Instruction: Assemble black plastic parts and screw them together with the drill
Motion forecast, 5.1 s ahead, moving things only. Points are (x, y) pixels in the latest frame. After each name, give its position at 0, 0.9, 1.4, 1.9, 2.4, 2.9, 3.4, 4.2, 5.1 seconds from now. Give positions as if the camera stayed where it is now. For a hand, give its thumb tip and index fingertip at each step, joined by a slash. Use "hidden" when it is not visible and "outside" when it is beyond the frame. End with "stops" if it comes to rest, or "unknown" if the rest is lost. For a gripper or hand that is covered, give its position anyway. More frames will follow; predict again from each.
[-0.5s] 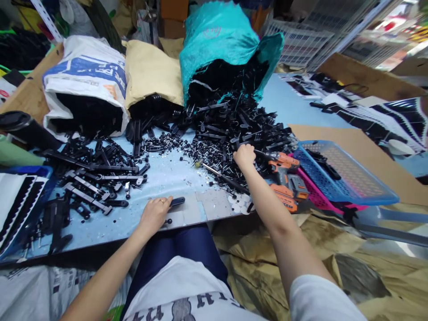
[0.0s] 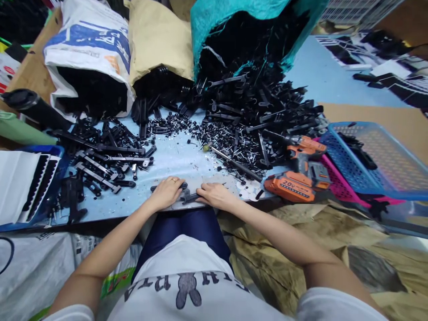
black plastic channel bar: (169, 187) (181, 188) (181, 188) (180, 188) (184, 189) (174, 190) (179, 188) (177, 189) (174, 192)
long black plastic arm: (197, 196) (209, 192) stops
left hand: (183, 191)/(186, 182) (192, 153)/(194, 148) (164, 168)/(167, 170) (160, 187)/(164, 189) (162, 186)/(167, 189) (160, 185)/(164, 188) (176, 189)/(178, 181) (184, 199)/(187, 190) unknown
right hand: (196, 200)/(201, 193) (206, 193)/(207, 186) (203, 136)/(200, 135) (200, 181)/(197, 180) (198, 193)/(195, 189) (174, 197)/(170, 192) (166, 207)/(174, 200) (175, 206)/(179, 202) (165, 193)/(159, 184)

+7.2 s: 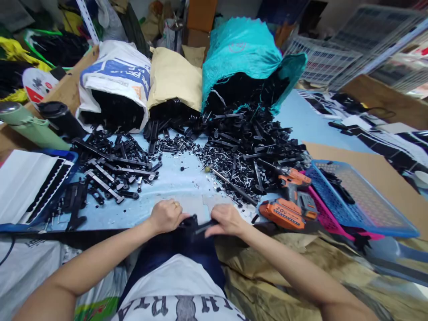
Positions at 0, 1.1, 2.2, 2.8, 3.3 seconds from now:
black plastic channel bar: (189, 223) (180, 170) stops
black plastic channel bar: hidden (194, 132) (189, 200) (197, 206) (195, 204)
left hand: (189, 220)/(181, 218) (170, 156)/(166, 152) (166, 202)/(165, 195) (168, 196)/(168, 190) (181, 200)/(183, 190)
right hand: (209, 239)/(217, 225) (188, 139)/(198, 135) (190, 206)/(189, 192) (193, 200)/(204, 188) (189, 198)/(186, 185)

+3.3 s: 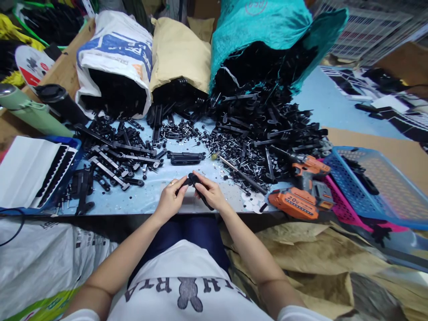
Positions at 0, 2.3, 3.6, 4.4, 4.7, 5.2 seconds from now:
black plastic channel bar: (201, 191) hidden (200, 190) (194, 184) (198, 182) (188, 190)
short black plastic link: hidden hidden hidden (179, 175) (185, 179) (180, 197)
left hand: (186, 186)/(189, 177) (213, 211)/(212, 194) (138, 119)/(133, 121) (183, 178)/(185, 167) (187, 180)/(188, 168) (175, 185)/(171, 175)

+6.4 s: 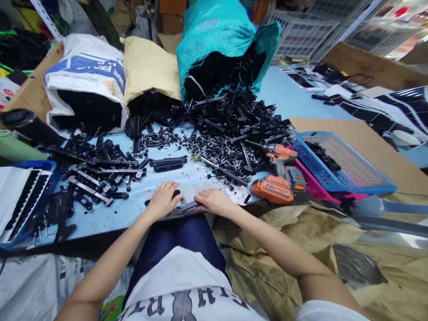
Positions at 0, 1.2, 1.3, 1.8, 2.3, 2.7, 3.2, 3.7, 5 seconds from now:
black plastic channel bar: (164, 197) (170, 195) (170, 195) (170, 195) (170, 195) (170, 194) (171, 194) (171, 196) (173, 179)
long black plastic arm: (191, 206) (195, 198) (195, 198) (195, 198) (195, 198) (195, 198) (195, 198) (197, 197) hidden
left hand: (183, 197)/(182, 188) (180, 145)/(181, 144) (177, 145)/(180, 145) (148, 196)/(151, 194) (151, 196)/(157, 192) (155, 199)/(160, 194) (154, 200)/(158, 195) (185, 204)/(180, 189) (184, 182)/(176, 167)
right hand: (194, 209)/(197, 202) (202, 176)/(199, 172) (200, 162)/(197, 159) (194, 148)/(192, 144) (191, 150)/(189, 147) (186, 150)/(183, 147) (188, 187)/(186, 187) (188, 197)/(183, 191) (173, 136)/(171, 133)

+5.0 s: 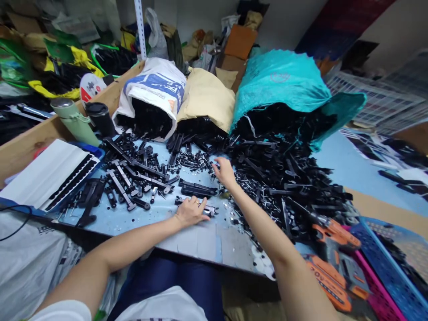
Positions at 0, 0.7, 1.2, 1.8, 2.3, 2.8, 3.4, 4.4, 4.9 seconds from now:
black plastic channel bar: (197, 208) (194, 189) stops
black plastic channel bar: (217, 166) (206, 179) (204, 226) (204, 217) (210, 224) (214, 230) (212, 232) (207, 245) (205, 251)
short black plastic link: hidden hidden hidden (145, 140) (181, 205) (195, 228) (201, 233) hidden hidden
left hand: (211, 218)/(206, 198) (156, 146)/(157, 144) (164, 147)/(155, 144) (157, 143)/(151, 142) (186, 205)/(183, 206) (199, 231)/(198, 220) (205, 230)/(208, 215) unknown
right hand: (213, 165)/(212, 161) (213, 197)/(208, 195) (221, 238)/(211, 231) (200, 219)/(201, 210) (212, 227)/(215, 211) (212, 236)/(209, 220) (212, 241)/(213, 217) (299, 215)/(297, 200) (240, 239)/(228, 223)

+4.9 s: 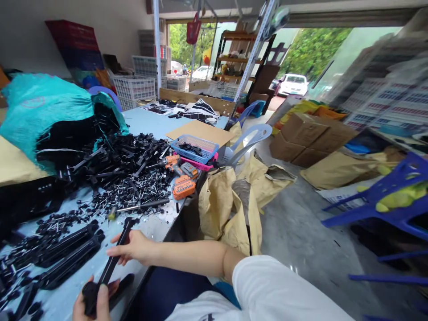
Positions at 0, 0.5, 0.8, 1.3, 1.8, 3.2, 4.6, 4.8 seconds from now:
black plastic channel bar: (117, 292) (118, 292) (95, 304) (93, 305) (90, 307) (110, 281) (112, 277) (113, 277)
long black plastic arm: (112, 259) (125, 264) (134, 250) (132, 273) (130, 277) (144, 250) (144, 250) (141, 251)
left hand: (106, 282)/(92, 276) (109, 283)/(105, 273) (113, 286)/(114, 275) (129, 284)/(113, 269) (130, 291)/(110, 273) (119, 237)/(124, 231) (117, 281)/(114, 264) (136, 265)/(126, 253)
right hand: (107, 254)/(109, 246) (131, 266)/(135, 256) (142, 253)/(142, 245) (132, 274)/(136, 263) (130, 275)/(136, 263) (125, 192)/(123, 191) (127, 252)/(124, 255) (128, 254)/(123, 256)

